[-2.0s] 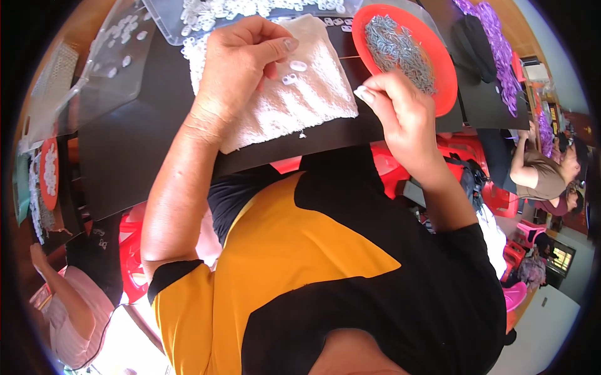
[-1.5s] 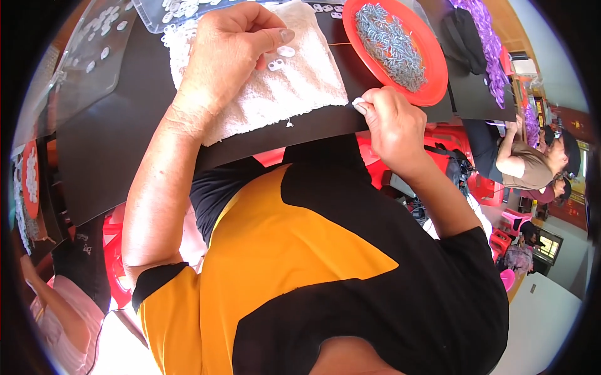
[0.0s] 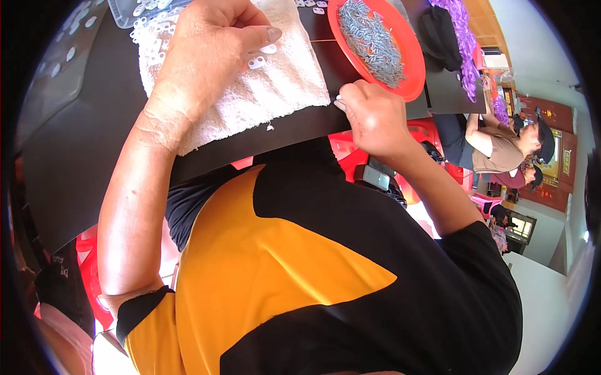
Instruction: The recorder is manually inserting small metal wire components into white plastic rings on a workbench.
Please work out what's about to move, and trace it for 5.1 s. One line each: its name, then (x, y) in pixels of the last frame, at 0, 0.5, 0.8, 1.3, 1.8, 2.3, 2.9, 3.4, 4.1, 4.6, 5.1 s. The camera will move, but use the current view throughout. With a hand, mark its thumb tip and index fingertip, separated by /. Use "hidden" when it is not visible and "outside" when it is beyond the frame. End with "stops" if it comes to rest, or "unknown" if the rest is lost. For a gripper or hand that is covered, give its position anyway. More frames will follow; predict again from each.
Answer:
white oval plastic fastener: (338, 99) (332, 76) (305, 50) (278, 21) hidden hidden hidden hidden hidden hidden hidden
white two-hole plastic ring insert: (256, 63) (256, 63) (256, 63) (256, 63) (256, 63) (256, 63) (256, 63) (256, 63) (256, 63) (255, 46) (253, 29)
left hand: (274, 33)/(271, 36) (287, 52)/(289, 45) (302, 60)/(308, 43) (283, 31)/(275, 16) unknown
right hand: (351, 108)/(351, 105) (338, 77)/(340, 88) (314, 45)/(312, 60) (295, 9)/(286, 31) (262, 15)/(259, 11) (227, 14)/(234, 9) (233, 30)/(235, 32) (269, 27)/(273, 22) (248, 9)/(242, 1) (272, 16)/(270, 17) (272, 29)/(273, 32)

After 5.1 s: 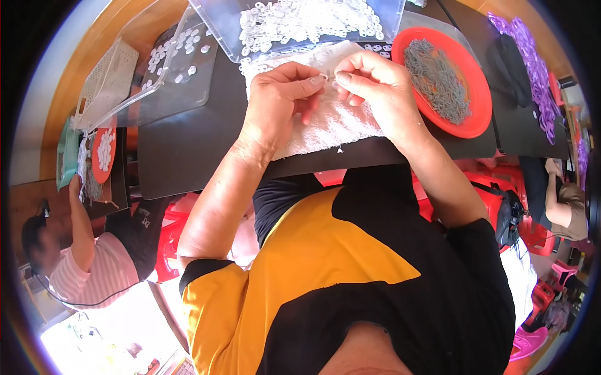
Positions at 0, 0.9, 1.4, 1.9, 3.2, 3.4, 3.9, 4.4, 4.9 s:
small metal wire pin: hidden (320, 78) (323, 79) (322, 80) (322, 81) (327, 78) (328, 79) (332, 84) (331, 84)
right hand: (339, 77)/(341, 79) (326, 75)/(325, 75) (328, 74)/(326, 73) (327, 74)/(326, 73) (327, 80)/(326, 78) (332, 77)/(333, 75) (341, 80)/(339, 77) (338, 86)/(339, 84) (336, 86)/(338, 84)

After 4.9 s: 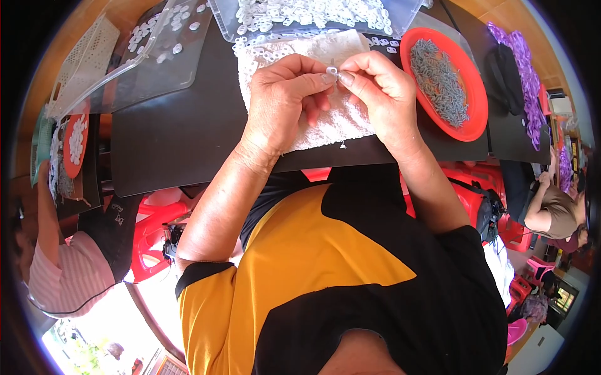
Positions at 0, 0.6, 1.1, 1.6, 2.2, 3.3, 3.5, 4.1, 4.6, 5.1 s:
right hand: (343, 76)/(346, 75) (348, 80)/(344, 73) (350, 84)/(346, 75) (348, 83)/(344, 75) (347, 82)/(345, 76) (344, 78)/(342, 66) (343, 77)/(339, 65) (344, 76)/(342, 62) (341, 79)/(339, 66) (339, 76)/(338, 55)

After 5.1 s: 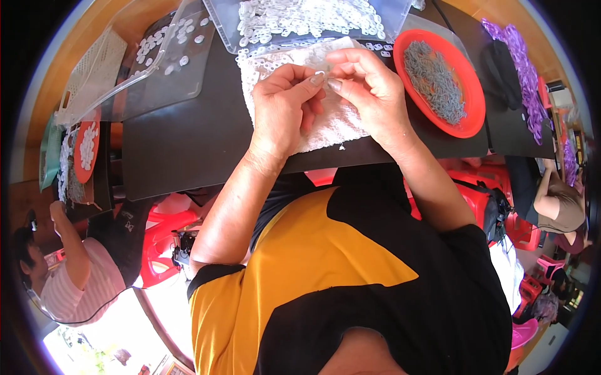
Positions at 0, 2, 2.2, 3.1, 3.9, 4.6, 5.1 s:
right hand: (335, 82)/(333, 62) (334, 77)/(330, 71) (334, 77)/(329, 68) (329, 76)/(328, 72) (330, 77)/(328, 69) (335, 75)/(336, 67) (325, 74)/(332, 70)

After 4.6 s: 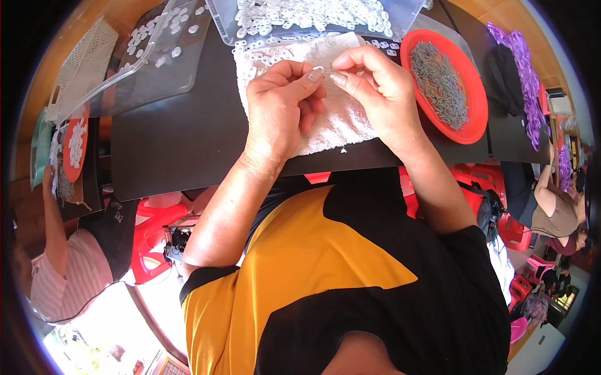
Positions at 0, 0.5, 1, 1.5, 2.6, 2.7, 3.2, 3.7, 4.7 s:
white two-hole plastic ring insert: (318, 69) (318, 70) (317, 71) (315, 69) (320, 72) (322, 75) (327, 84) (340, 89) (317, 69)
small metal wire pin: (330, 72) (324, 70) (324, 70) (324, 71) (329, 73) (331, 76) (334, 85) hidden hidden
left hand: (314, 72)/(318, 78) (315, 72)/(318, 78) (314, 73)/(318, 79) (313, 71)/(316, 78) (318, 74)/(319, 80) (321, 76)/(320, 81) (327, 88)/(325, 89) (337, 91)/(332, 91) (310, 75)/(312, 73)
right hand: (339, 74)/(342, 65) (330, 73)/(337, 69) (326, 72)/(334, 70) (340, 73)/(335, 65) (348, 80)/(342, 70) (347, 85)/(342, 73) (351, 90)/(342, 81) (342, 53)/(336, 49) (327, 53)/(317, 49)

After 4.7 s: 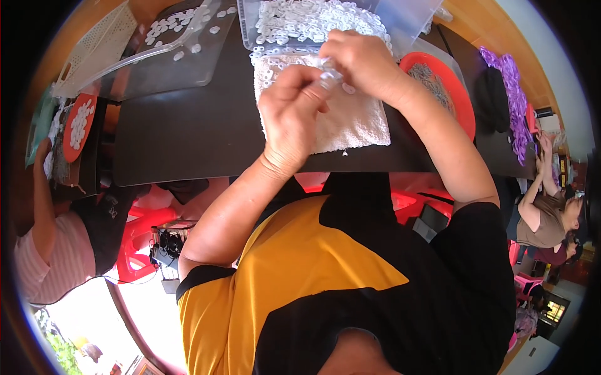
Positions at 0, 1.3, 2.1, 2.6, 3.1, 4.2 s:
white two-hole plastic ring insert: (329, 78) (331, 88) (345, 89) (345, 102) (346, 106) (399, 142)
white oval plastic cap: (325, 63) (347, 84) (350, 85) (347, 99) (346, 105) (400, 141)
left hand: (322, 83)/(324, 81) (330, 90)/(330, 93) (342, 95)/(336, 80) (351, 116)/(349, 92) (357, 118)/(353, 100) (350, 110)/(348, 102)
right hand: (334, 67)/(327, 62) (354, 88)/(348, 82) (359, 86)/(353, 77) (360, 92)/(353, 92) (355, 101)/(350, 116) (405, 147)/(409, 141)

